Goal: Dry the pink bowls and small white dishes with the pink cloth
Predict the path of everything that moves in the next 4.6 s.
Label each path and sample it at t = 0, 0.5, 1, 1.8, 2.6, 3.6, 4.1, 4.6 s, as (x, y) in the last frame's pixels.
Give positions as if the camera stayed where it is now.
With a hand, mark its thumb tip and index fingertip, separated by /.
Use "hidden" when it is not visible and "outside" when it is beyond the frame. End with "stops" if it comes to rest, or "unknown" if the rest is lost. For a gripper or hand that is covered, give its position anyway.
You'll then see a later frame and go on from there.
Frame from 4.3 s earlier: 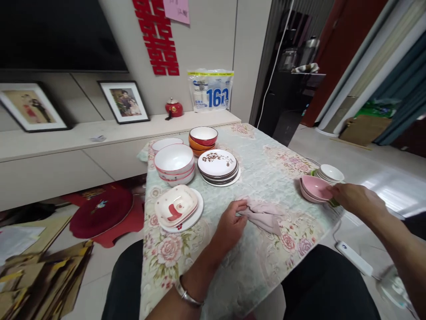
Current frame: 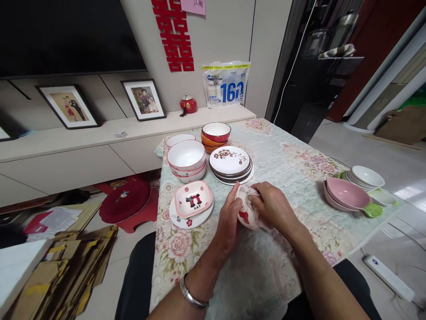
small white dish with red pattern: (247, 209) (246, 208) (241, 216) (245, 214) (246, 217) hidden hidden (240, 204)
pale pink cloth: (254, 197) (247, 193) (240, 202) (246, 195) (246, 196) (240, 195) (234, 201) (247, 216)
left hand: (241, 198)/(239, 182) (241, 200)/(238, 182) (248, 210)/(247, 198) (250, 207)/(252, 202) (251, 210)/(252, 198) unknown
right hand: (253, 195)/(249, 192) (249, 193)/(243, 185) (244, 200)/(233, 198) (249, 194)/(238, 188) (247, 196)/(239, 193) (238, 201)/(236, 200) (238, 203)/(233, 202) (239, 205)/(238, 208)

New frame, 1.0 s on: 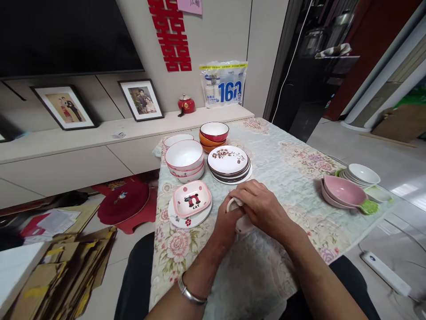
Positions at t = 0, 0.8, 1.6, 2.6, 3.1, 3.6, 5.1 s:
small white dish with red pattern: (240, 215) (244, 213) (244, 216) hidden hidden (238, 203) (237, 211)
pale pink cloth: (238, 201) (244, 193) (244, 195) (238, 194) (233, 200) (245, 215) (241, 197)
right hand: (242, 199)/(232, 197) (247, 193)/(236, 187) (246, 195)/(237, 192) (237, 200)/(234, 200) (237, 202)/(232, 201) (238, 205)/(237, 207) (243, 197)/(233, 192)

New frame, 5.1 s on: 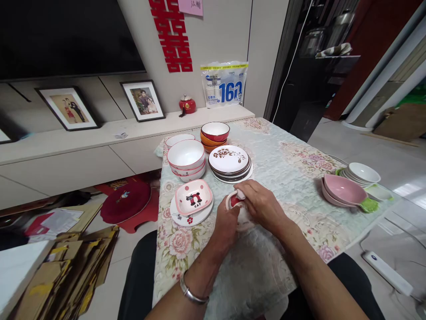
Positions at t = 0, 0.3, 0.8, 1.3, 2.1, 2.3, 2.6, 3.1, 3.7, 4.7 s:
pale pink cloth: (242, 196) (253, 202) (238, 201) (251, 200) (247, 200) (250, 189) (238, 197) (249, 190) (242, 193) (245, 189)
left hand: (245, 205)/(242, 196) (240, 201)/(238, 192) (247, 205)/(246, 201) (238, 197)/(236, 190) (233, 194)/(232, 191) (246, 200)/(240, 194) (246, 202)/(242, 201) (241, 198)/(237, 193) (244, 198)/(244, 199) (238, 197)/(235, 191)
right hand: (244, 195)/(234, 190) (251, 191)/(244, 188) (243, 199)/(233, 196) (252, 192)/(247, 193) (247, 193)/(243, 192) (254, 192)/(248, 190) (245, 197)/(234, 192) (248, 191)/(242, 188) (248, 196)/(238, 190) (247, 192)/(242, 189)

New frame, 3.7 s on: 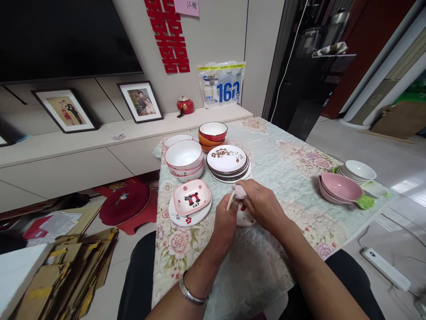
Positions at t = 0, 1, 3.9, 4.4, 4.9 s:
small white dish with red pattern: (241, 210) (236, 205) (239, 199) hidden hidden
pale pink cloth: (240, 192) (243, 188) (236, 213) (234, 205) (230, 208)
left hand: (241, 198)/(241, 198) (236, 196)/(232, 191) (235, 200)/(230, 196) unknown
right hand: (245, 195)/(235, 189) (244, 192)/(239, 189) (242, 211)/(239, 215) (241, 204)/(237, 206) (234, 218)/(231, 214)

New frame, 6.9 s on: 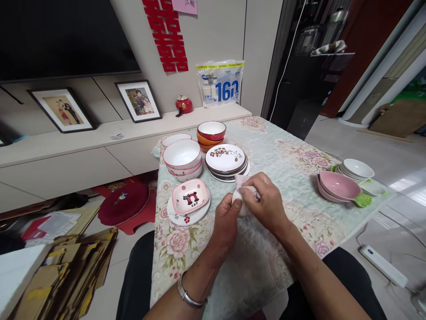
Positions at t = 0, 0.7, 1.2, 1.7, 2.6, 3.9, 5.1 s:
small white dish with red pattern: (242, 201) (254, 195) (241, 203) (240, 203) hidden (252, 207) (255, 202)
pale pink cloth: (244, 184) (267, 194) (238, 197) (237, 193) (238, 198) (251, 191) (260, 185)
left hand: (242, 199)/(244, 201) (254, 206)/(250, 208) (249, 202)/(250, 207) (246, 200)/(246, 206) (250, 205)/(251, 210) (255, 210)/(252, 217) (249, 206)/(250, 215)
right hand: (245, 188)/(245, 191) (260, 172)/(261, 185) (241, 190)/(239, 198) (245, 188)/(236, 191) (246, 194)/(239, 197) (255, 187)/(253, 196) (261, 182)/(263, 193)

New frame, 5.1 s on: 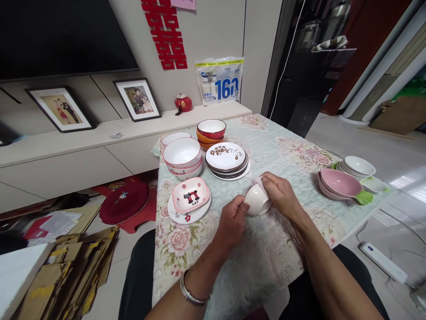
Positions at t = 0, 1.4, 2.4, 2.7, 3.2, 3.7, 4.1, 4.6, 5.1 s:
small white dish with red pattern: (256, 200) (247, 206) (258, 200) (258, 203) (257, 208) (257, 203) (259, 203) stops
pale pink cloth: (261, 183) (245, 195) (262, 183) (246, 193) (253, 192) (259, 185) stops
left hand: (250, 204)/(251, 213) (259, 209)/(254, 214) (251, 203)/(250, 213) (251, 203)/(250, 212) (254, 205)/(253, 214) (256, 207)/(251, 217) stops
right hand: (262, 180)/(264, 191) (251, 190)/(255, 200) (265, 178)/(272, 189) (253, 187)/(258, 198) (258, 186)/(265, 198) (261, 179)/(268, 191) (262, 178)/(268, 191) (263, 177)/(270, 191) (267, 177)/(272, 190)

